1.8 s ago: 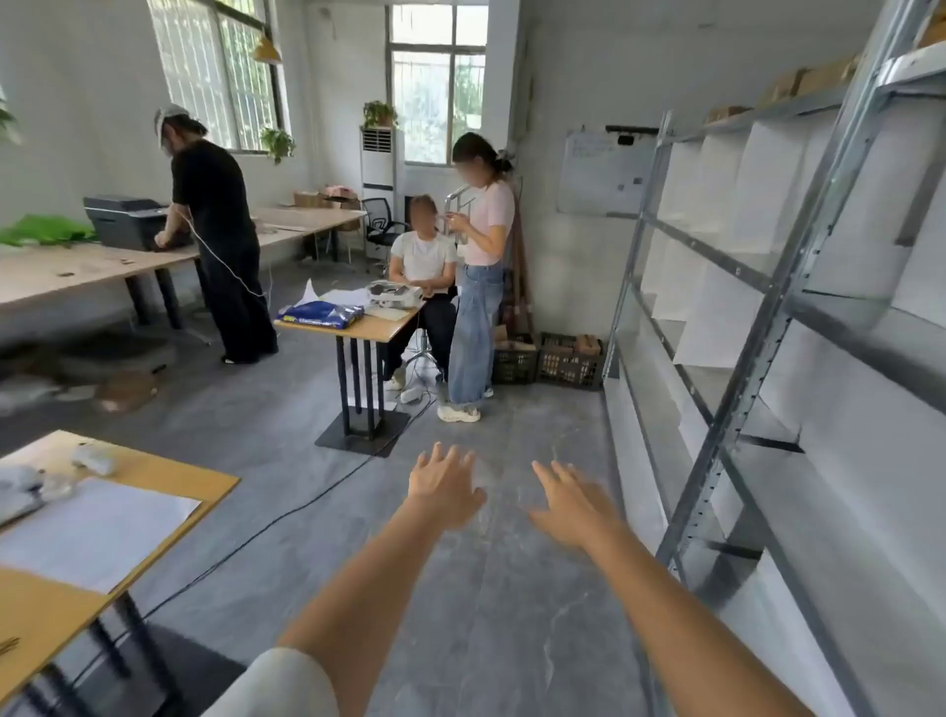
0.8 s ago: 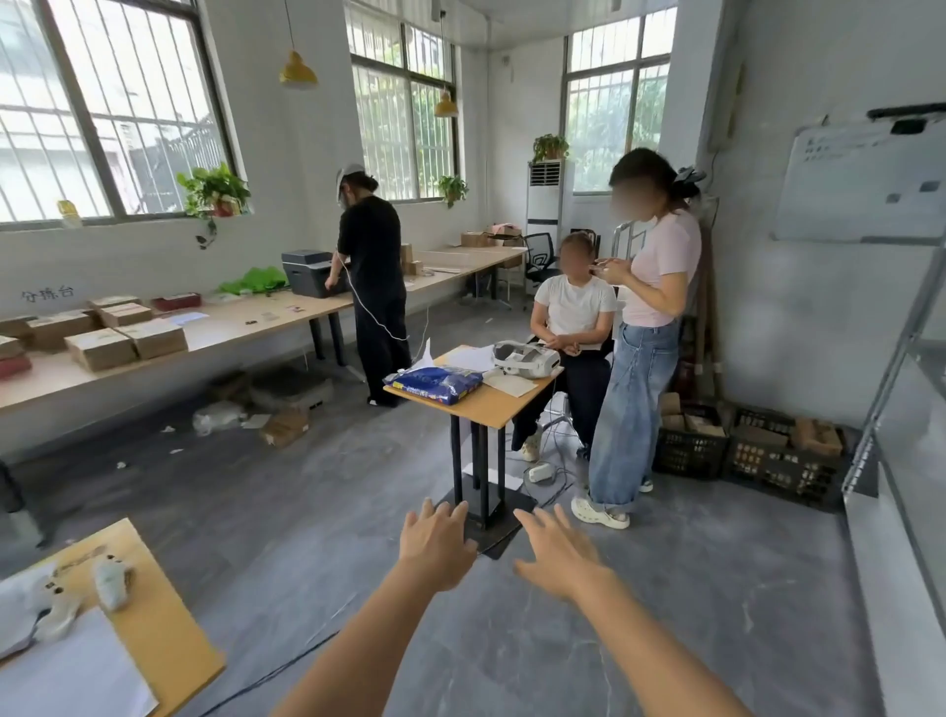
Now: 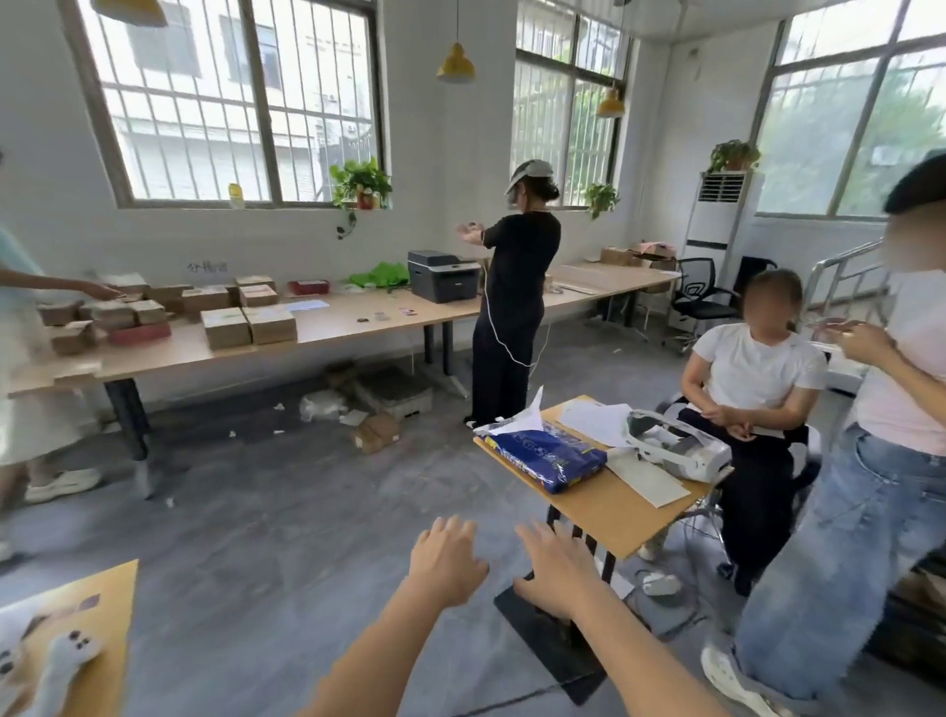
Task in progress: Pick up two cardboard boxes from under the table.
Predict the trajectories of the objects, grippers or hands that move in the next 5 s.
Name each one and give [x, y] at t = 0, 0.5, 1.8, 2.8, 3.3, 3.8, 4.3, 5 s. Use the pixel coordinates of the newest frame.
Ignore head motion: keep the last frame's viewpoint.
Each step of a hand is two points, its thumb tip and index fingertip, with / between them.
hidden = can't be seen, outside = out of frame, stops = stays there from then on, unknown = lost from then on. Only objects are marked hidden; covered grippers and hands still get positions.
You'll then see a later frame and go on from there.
narrow taped cardboard box with pink note: [368, 436] [368, 436] [368, 436] [368, 436] [368, 436] [370, 436] [363, 429] [362, 375]
left hand: [484, 556]/[473, 525] [417, 432]/[403, 415] [383, 321]/[377, 319] [366, 373]/[359, 373] [363, 425]/[363, 428] [363, 430]/[362, 435] [361, 421]/[350, 435] [357, 369]/[355, 377]
right hand: [511, 574]/[517, 518] [448, 437]/[446, 408] [398, 325]/[398, 320] [374, 368]/[372, 364] [370, 420]/[372, 421] [364, 430]/[370, 431] [366, 418]/[362, 419] [362, 366]/[362, 371]

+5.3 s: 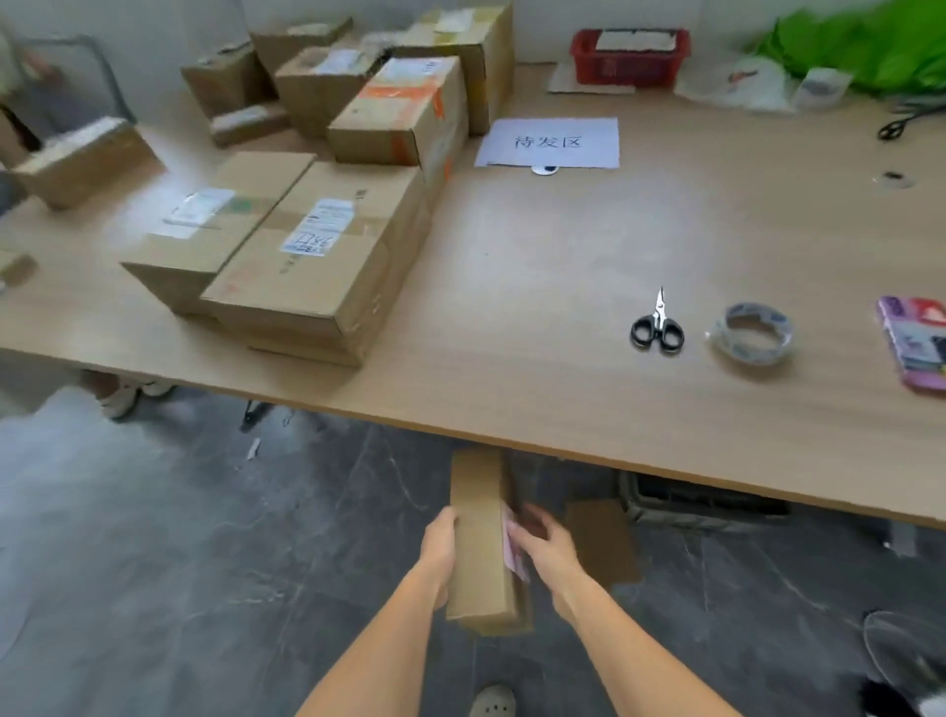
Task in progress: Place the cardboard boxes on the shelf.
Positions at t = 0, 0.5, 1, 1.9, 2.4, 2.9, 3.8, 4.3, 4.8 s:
narrow taped cardboard box with pink note: [486, 541] [222, 606] outside hidden hidden hidden hidden hidden hidden
left hand: [454, 511]/[474, 525] [131, 636]/[144, 603] outside unknown
right hand: [508, 527]/[523, 509] [188, 593]/[224, 570] outside unknown

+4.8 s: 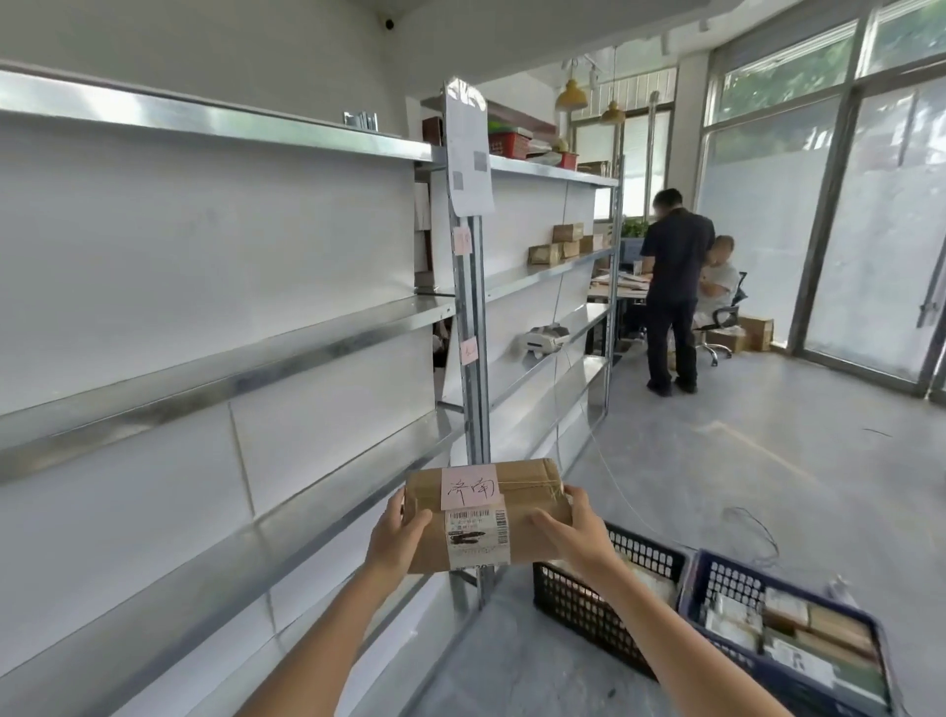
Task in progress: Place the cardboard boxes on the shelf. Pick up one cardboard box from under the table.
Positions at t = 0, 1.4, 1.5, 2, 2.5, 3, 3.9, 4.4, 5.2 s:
narrow taped cardboard box with pink note: [486, 514] [366, 310] [357, 317] [352, 332] [345, 329] [345, 329] hidden hidden hidden
left hand: [430, 506]/[420, 484] [420, 278]/[395, 276] [419, 295]/[387, 283] [406, 307]/[374, 292] [393, 295]/[364, 280] [289, 370]/[236, 356] unknown
right hand: [528, 515]/[550, 493] [451, 282]/[447, 264] [445, 287]/[440, 271] [438, 300]/[435, 281] [433, 284]/[422, 262] [330, 344]/[300, 319] outside unknown

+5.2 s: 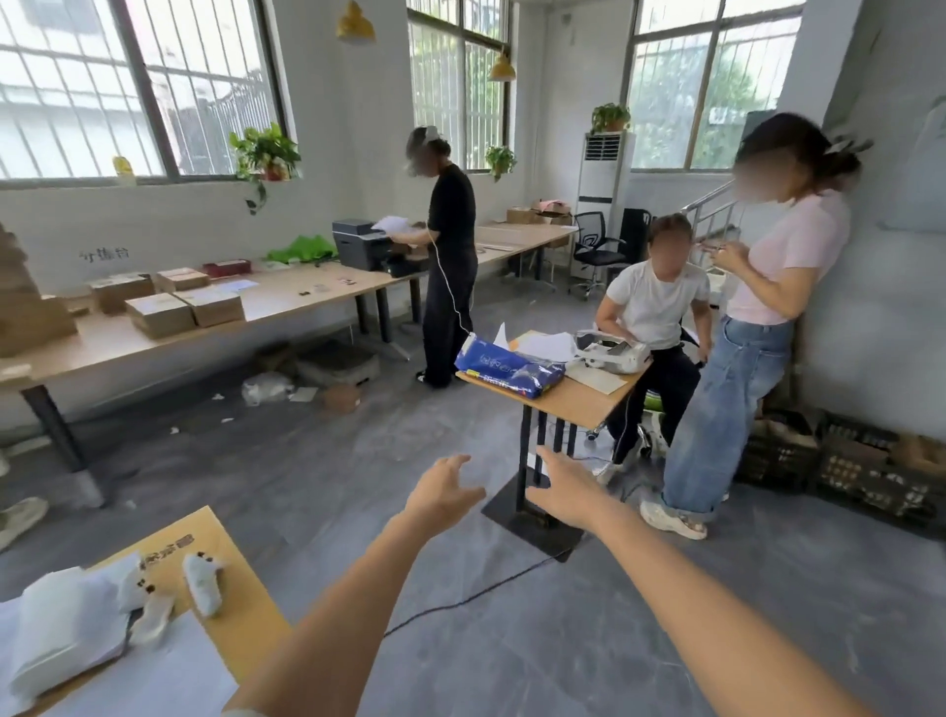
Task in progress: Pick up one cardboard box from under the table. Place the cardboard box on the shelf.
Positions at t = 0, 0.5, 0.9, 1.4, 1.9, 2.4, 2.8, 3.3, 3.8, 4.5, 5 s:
wide cardboard box with pink note: [341, 399] [341, 399] [341, 399] [341, 399] [341, 399] [341, 399] [341, 399] [341, 399] [344, 400] [337, 371] [312, 341]
left hand: [482, 490]/[467, 455] [425, 373]/[409, 357] [371, 335]/[359, 326] [346, 309]/[336, 303] [341, 291]/[333, 287] [322, 286]/[317, 286] [323, 300]/[318, 302] [337, 347]/[331, 350] [338, 391]/[332, 395] [331, 358]/[321, 366] [303, 327]/[298, 336]
right hand: [524, 486]/[534, 444] [448, 371]/[451, 350] [391, 333]/[391, 321] [363, 306]/[363, 297] [354, 288]/[354, 283] [337, 287]/[339, 285] [341, 295]/[343, 295] [349, 339]/[351, 339] [350, 387]/[352, 384] [342, 356]/[345, 357] [316, 320]/[316, 323]

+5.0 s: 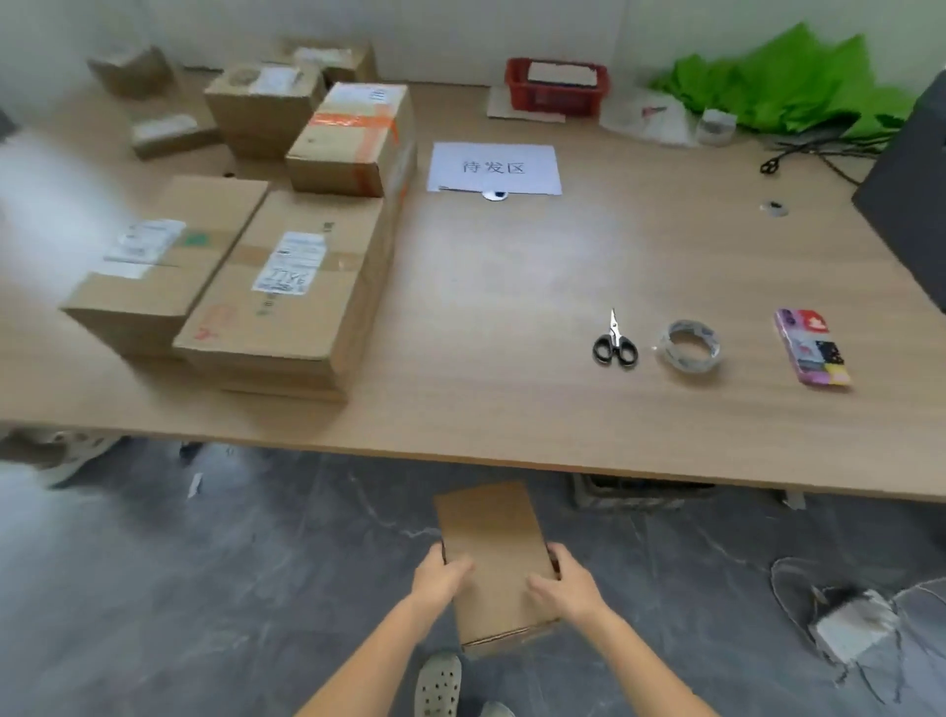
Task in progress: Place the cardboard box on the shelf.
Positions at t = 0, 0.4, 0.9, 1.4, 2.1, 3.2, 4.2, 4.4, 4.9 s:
wide cardboard box with pink note: [497, 565] [235, 650] outside hidden hidden hidden hidden hidden hidden
left hand: [470, 563]/[454, 549] [165, 707]/[163, 707] outside unknown
right hand: [527, 578]/[539, 547] [235, 651]/[250, 588] outside unknown

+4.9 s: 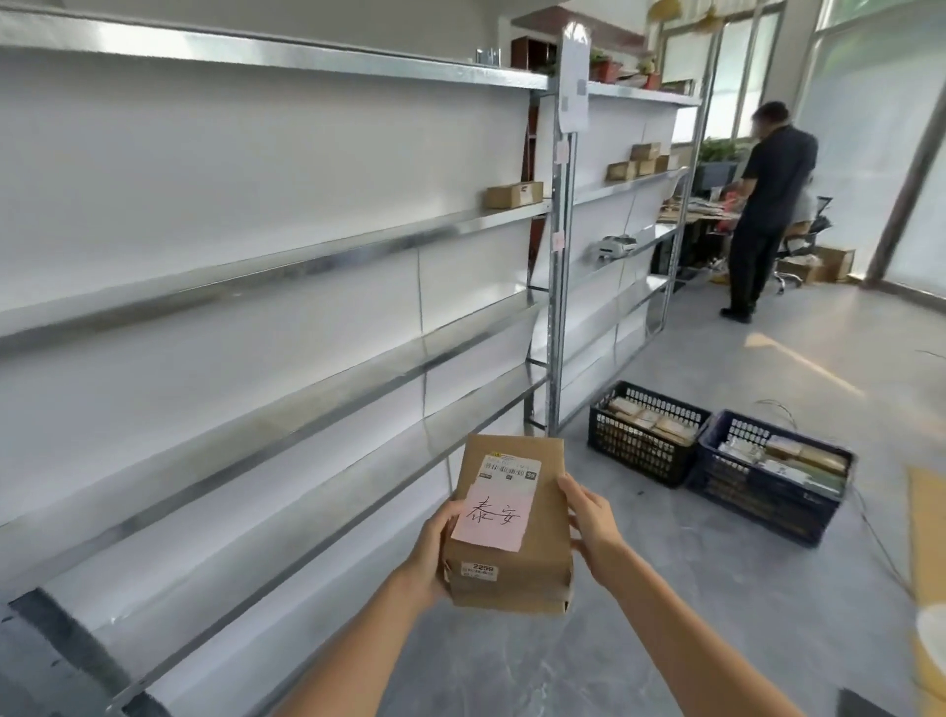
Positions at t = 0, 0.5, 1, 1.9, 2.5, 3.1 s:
wide cardboard box with pink note: [510, 522] [604, 399] [621, 333] [588, 274] [531, 277] [521, 277]
left hand: [468, 506]/[495, 513] [576, 384]/[597, 396] [598, 319]/[608, 330] [564, 260]/[558, 274] [509, 276]/[510, 286] [518, 282]/[508, 288]
right hand: [554, 477]/[547, 478] [626, 391]/[630, 374] [636, 327]/[643, 330] [607, 259]/[597, 269] [545, 259]/[541, 274] [537, 280]/[529, 270]

